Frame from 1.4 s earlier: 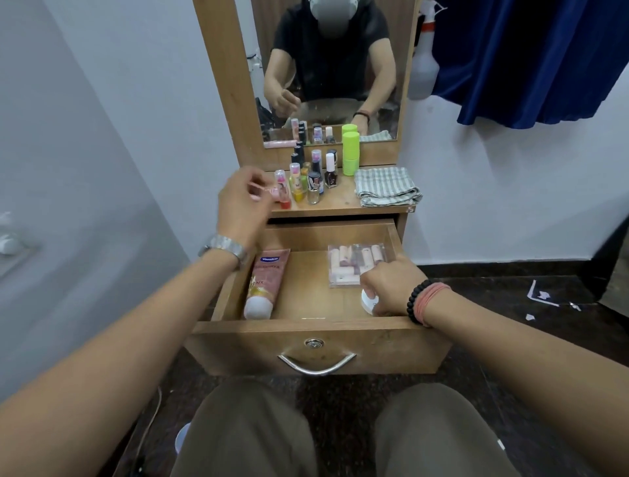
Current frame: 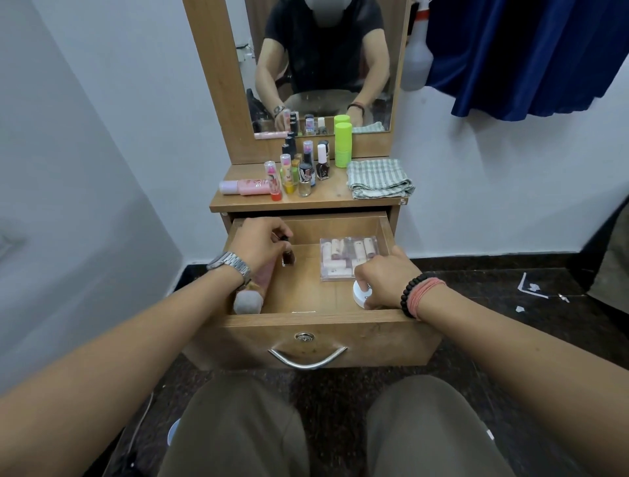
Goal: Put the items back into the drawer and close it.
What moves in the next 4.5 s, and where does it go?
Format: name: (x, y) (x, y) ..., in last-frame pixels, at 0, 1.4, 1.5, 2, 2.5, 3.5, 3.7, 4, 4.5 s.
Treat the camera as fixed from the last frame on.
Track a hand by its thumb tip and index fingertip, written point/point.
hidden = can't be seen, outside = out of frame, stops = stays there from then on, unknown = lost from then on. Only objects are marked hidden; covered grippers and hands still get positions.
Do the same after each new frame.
dark brown nail polish: (287, 256) (285, 242) stops
red and pink lip balm: (273, 182) (273, 182) (276, 185) (305, 221) (302, 239) (301, 245) (299, 239) stops
left hand: (290, 244)/(291, 238) (275, 167)/(277, 149) (274, 166)/(277, 153) (305, 216)/(308, 207) (303, 231)/(303, 228) (307, 228)/(301, 227) (299, 225)/(286, 227) (273, 200)/(267, 201) (236, 192)/(238, 179)

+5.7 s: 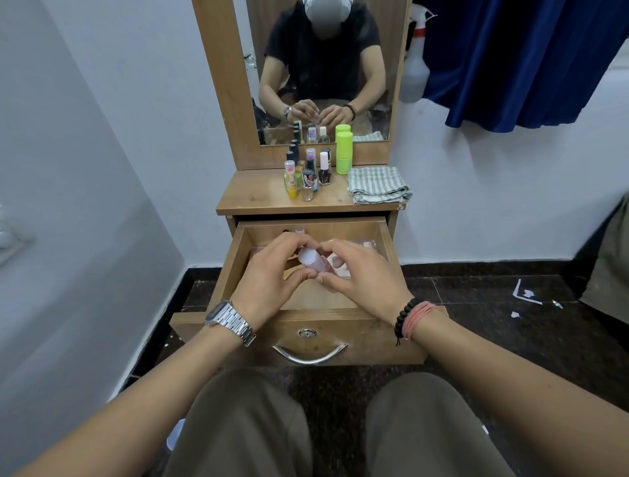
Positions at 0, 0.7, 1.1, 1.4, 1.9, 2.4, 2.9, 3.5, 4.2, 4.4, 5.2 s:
pink bottle with pale cap: (316, 262) (327, 239) (314, 237) (312, 237) (311, 236) (313, 240) (301, 280) (281, 293) stops
left hand: (314, 271)/(315, 245) (283, 270)/(288, 265) (284, 272)/(291, 269) (284, 273)/(290, 269) (284, 273)/(291, 270) (279, 271)/(287, 269) (248, 254)/(256, 256) (251, 259)/(260, 261) (254, 260)/(261, 262) stops
right hand: (315, 274)/(314, 251) (332, 240)/(331, 225) (321, 235)/(316, 223) (320, 233)/(314, 222) (330, 240)/(325, 220) (325, 229)/(312, 218) (327, 260)/(309, 254) (282, 305)/(285, 277) (314, 178)/(302, 168) (352, 142)/(342, 123) (352, 150)/(351, 131)

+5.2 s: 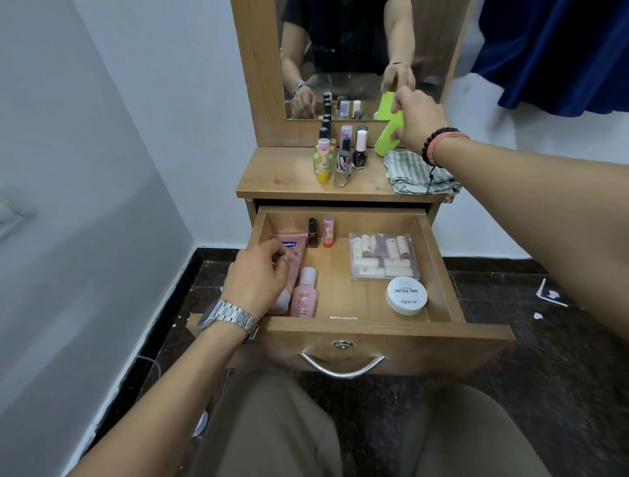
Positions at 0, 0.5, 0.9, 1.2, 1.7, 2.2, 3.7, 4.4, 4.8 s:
lime green cylindrical bottle: (390, 135) (387, 193) (336, 241) (328, 250) (328, 253) (346, 237) (344, 230) stops
clear glitter nail polish with dark cap: (343, 169) (343, 169) (343, 169) (343, 169) (343, 169) (343, 169) (343, 169) (362, 175) (396, 250)
left hand: (285, 254)/(289, 255) (306, 256)/(310, 240) (318, 263)/(318, 237) (312, 256)/(311, 241) (304, 256)/(312, 241) (308, 249)/(317, 242) (308, 242)/(320, 245) (308, 240)/(319, 241) (360, 254)/(366, 231)
right hand: (395, 131)/(397, 108) (391, 187)/(384, 158) (347, 237)/(351, 233) (338, 244)/(348, 239) (345, 261)/(347, 247) (348, 234)/(349, 217) (355, 173)/(340, 144) (360, 180)/(360, 166) (403, 251)/(401, 232)

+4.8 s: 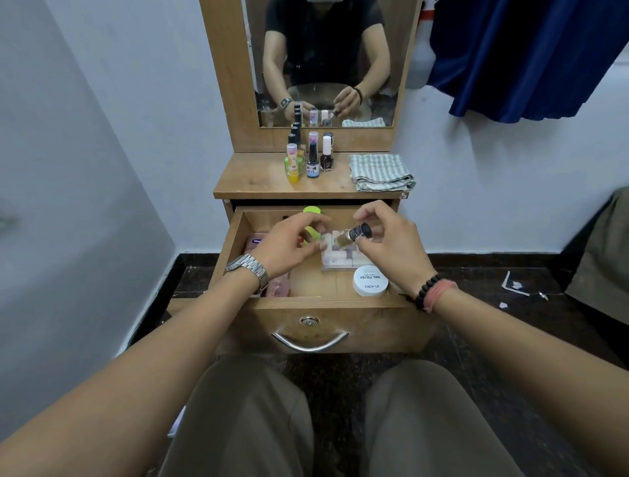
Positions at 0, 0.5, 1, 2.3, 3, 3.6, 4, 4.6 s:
clear glitter nail polish with dark cap: (352, 236) (343, 249) (292, 229) (291, 229) (293, 249) stops
yellow lip balm with pink top: (293, 164) (293, 164) (293, 164) (293, 164) (293, 164) (294, 170) (293, 169) (332, 256)
left hand: (324, 243)/(329, 223) (336, 258)/(330, 246) (292, 244)/(288, 247) (288, 248)/(279, 239) (287, 161)/(285, 152) (297, 153)/(295, 147) (293, 143)/(290, 140) (317, 250)/(317, 243)
right hand: (360, 238)/(356, 221) (370, 250)/(377, 225) (369, 265)/(372, 245) (366, 271)/(366, 257) (365, 273)/(364, 259) (365, 274)/(364, 259) (365, 274)/(365, 260) (384, 247)/(378, 245)

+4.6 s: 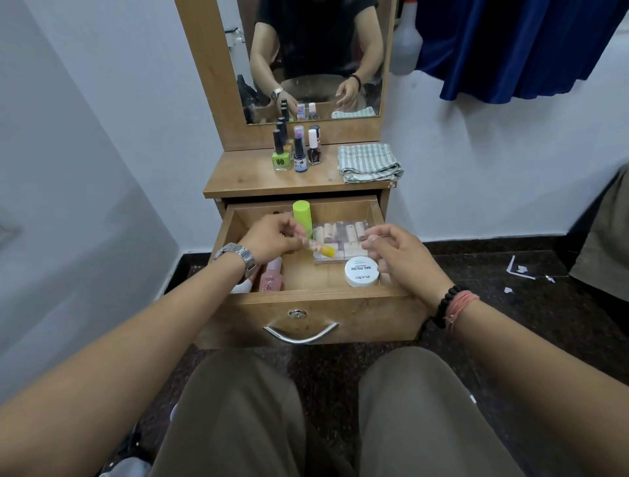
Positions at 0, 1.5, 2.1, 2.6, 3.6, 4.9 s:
yellow lip balm with pink top: (320, 249) (336, 260) stops
black-capped nail polish with blue label: (300, 155) (300, 155) (303, 158) (305, 166) (291, 234) (290, 236)
left hand: (305, 243)/(304, 236) (343, 245)/(343, 235) (293, 147)/(302, 132) (302, 151)/(305, 146) (284, 217)/(288, 213) (263, 189)/(264, 182)
right hand: (367, 237)/(362, 235) (364, 239)/(361, 237) (364, 241)/(362, 237) (364, 241)/(360, 237) (361, 245)/(357, 238) (283, 139)/(268, 136)

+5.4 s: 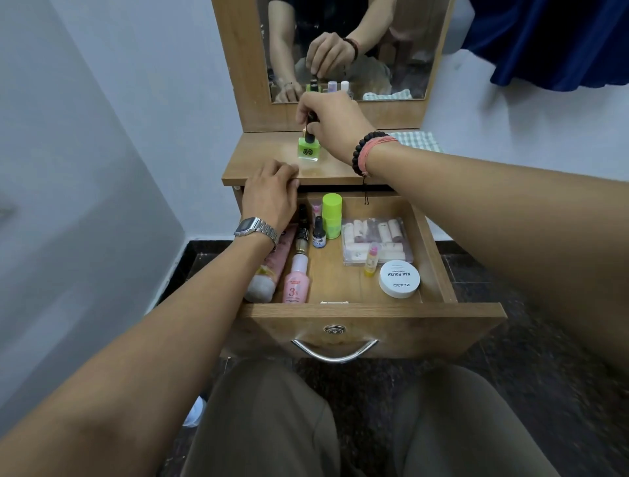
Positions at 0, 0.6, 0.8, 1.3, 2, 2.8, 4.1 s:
green nail polish with black cap: (309, 143) (340, 231) (335, 237) stops
dark nail polish with white cap: (349, 131) (349, 131) (349, 131) (349, 131) (349, 131) (349, 131) (343, 187)
left hand: (292, 179)/(293, 171) (289, 185)/(292, 168) (289, 184)/(292, 167) (290, 183)/(292, 167) (290, 183)/(292, 167) (289, 184)/(292, 166) (347, 203)/(342, 181)
right hand: (318, 123)/(302, 119) (352, 212)/(337, 209) (350, 219)/(333, 225) (347, 220)/(329, 226) (342, 220)/(328, 216) (351, 135)/(342, 106) (353, 177)/(345, 161)

